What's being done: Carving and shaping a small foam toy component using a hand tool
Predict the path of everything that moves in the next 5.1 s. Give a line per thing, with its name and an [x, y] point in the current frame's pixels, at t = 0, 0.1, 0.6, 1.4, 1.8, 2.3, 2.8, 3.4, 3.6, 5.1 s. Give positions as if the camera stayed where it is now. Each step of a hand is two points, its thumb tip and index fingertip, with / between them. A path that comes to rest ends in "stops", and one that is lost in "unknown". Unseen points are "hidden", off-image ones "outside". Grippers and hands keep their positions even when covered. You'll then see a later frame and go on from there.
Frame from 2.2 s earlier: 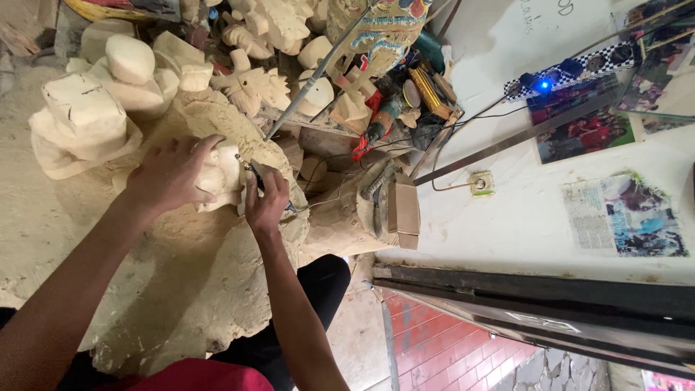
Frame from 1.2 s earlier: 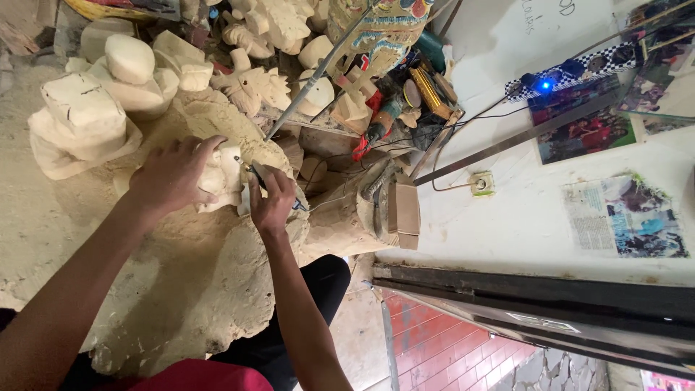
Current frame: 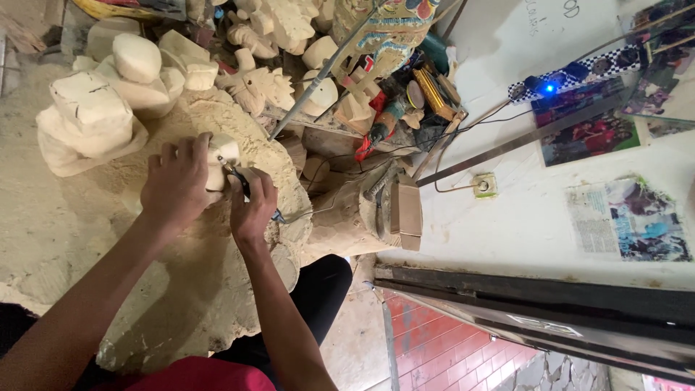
pale carved figurine: [217, 166] [217, 166] [214, 165] [213, 163] [210, 161] [206, 162] [216, 154] [227, 158] [229, 160] [225, 152]
black corded rotary carving tool: [244, 185] [245, 185] [248, 193] [251, 199] [252, 201] [259, 197] [274, 187] [264, 190] [265, 190] [250, 189]
left hand: [211, 192]/[202, 139] [217, 196]/[204, 136] [211, 190]/[194, 136] [222, 191]/[193, 132] [221, 192]/[189, 131] [220, 186]/[189, 126] [229, 166]/[199, 110] [242, 172]/[231, 113] [235, 187]/[238, 115] [234, 173]/[218, 104]
right hand: [230, 174]/[237, 170] [233, 177]/[240, 172] [234, 183]/[242, 179] [233, 188]/[240, 186] [237, 192]/[243, 186] [247, 190]/[251, 185] [265, 176]/[270, 171] [256, 185]/[260, 184] [258, 186]/[261, 182] [240, 183]/[242, 180]

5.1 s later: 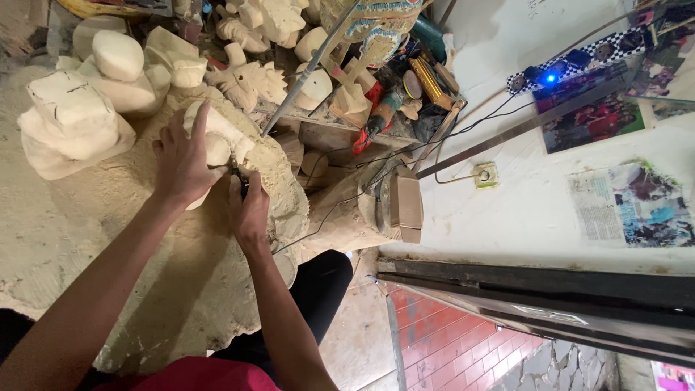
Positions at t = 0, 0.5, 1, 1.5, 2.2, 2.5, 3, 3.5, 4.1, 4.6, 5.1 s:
left hand: [226, 170]/[205, 100] [225, 170]/[206, 100] [226, 172]/[212, 103] [226, 168]/[205, 98] [226, 168]/[198, 96] [225, 166]/[197, 95] [225, 168]/[199, 98] [225, 169]/[201, 97] [222, 169]/[201, 100] [228, 152]/[202, 99] [224, 149]/[197, 97]
right hand: [232, 180]/[235, 176] [235, 179]/[237, 176] [232, 180]/[236, 175] [235, 180]/[238, 177] [242, 180]/[244, 173] [239, 181]/[241, 173] [246, 179]/[252, 172] [241, 177]/[243, 169] [233, 179]/[237, 172] [231, 180]/[237, 172] [231, 184]/[236, 176]

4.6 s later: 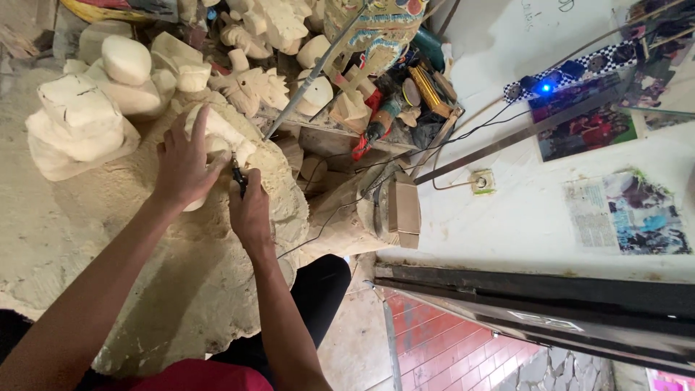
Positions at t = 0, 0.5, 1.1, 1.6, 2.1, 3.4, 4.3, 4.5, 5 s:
black corded rotary carving tool: [240, 181] [236, 187] [237, 186] [236, 190] [240, 194] [255, 179] stops
left hand: [228, 156]/[204, 104] [224, 153]/[199, 102] [224, 155]/[199, 102] [223, 155]/[197, 101] [228, 160]/[180, 105] [224, 183]/[233, 134] [228, 186]/[234, 135] [227, 187]/[234, 133] [232, 179]/[214, 123]
right hand: [231, 184]/[237, 176] [231, 188]/[236, 180] [232, 182]/[236, 176] [230, 189]/[235, 181] [233, 192]/[238, 183] [250, 175]/[256, 170] [251, 174]/[257, 167] [252, 173]/[258, 167] [255, 175]/[256, 175]

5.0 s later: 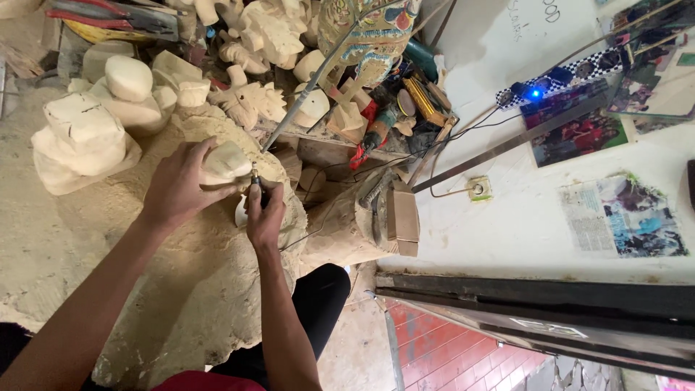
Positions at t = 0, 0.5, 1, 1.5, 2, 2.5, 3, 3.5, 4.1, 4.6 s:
left hand: [234, 190]/[216, 137] [234, 188]/[215, 144] [246, 183]/[232, 138] [238, 186]/[240, 139] [234, 174]/[231, 136] [238, 170]/[224, 136] [232, 171]/[220, 138] [234, 176]/[220, 142] [238, 178]/[219, 141] [231, 174]/[215, 141]

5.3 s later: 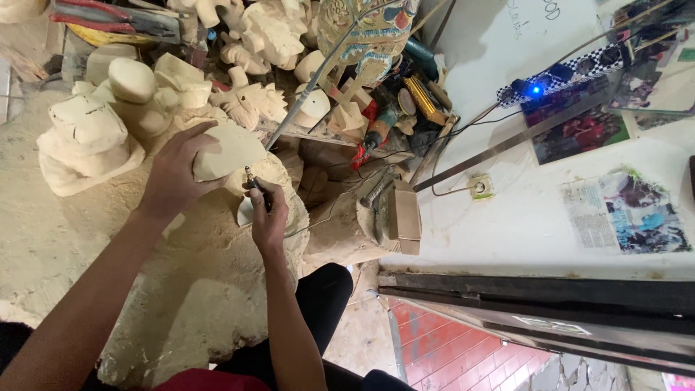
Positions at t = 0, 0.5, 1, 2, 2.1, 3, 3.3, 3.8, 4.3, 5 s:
black corded rotary carving tool: [260, 192] [266, 190] [266, 189] [266, 189] [266, 189] [267, 189] [264, 191] [266, 189] [268, 190] [274, 188]
right hand: [254, 189]/[256, 182] [261, 186]/[262, 177] [262, 184]/[264, 175] [263, 184]/[264, 175] [263, 185]/[265, 175] [265, 186]/[267, 178] [261, 185]/[263, 180] [260, 184]/[261, 178] [261, 182]/[260, 177] [269, 181]/[266, 176]

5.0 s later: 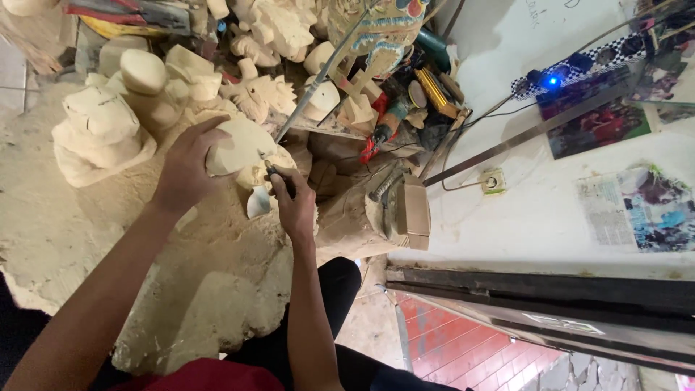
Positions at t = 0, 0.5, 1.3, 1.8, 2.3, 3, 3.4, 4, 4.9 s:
black corded rotary carving tool: [282, 181] [283, 181] [277, 177] [286, 175] [281, 178] [271, 185] [269, 190] [262, 182] [261, 182]
left hand: [247, 169]/[226, 134] [246, 165]/[229, 134] [243, 164]/[229, 134] [244, 167]/[226, 133] [241, 163]/[225, 132] [243, 162]/[234, 132] [244, 172]/[242, 132] stops
right hand: [277, 174]/[275, 168] [275, 174]/[273, 171] [269, 173]/[267, 167] [281, 169]/[279, 164] [276, 173]/[274, 168] [267, 181]/[264, 173] [270, 183]/[265, 180] [258, 178]/[258, 173] [257, 178]/[255, 173]

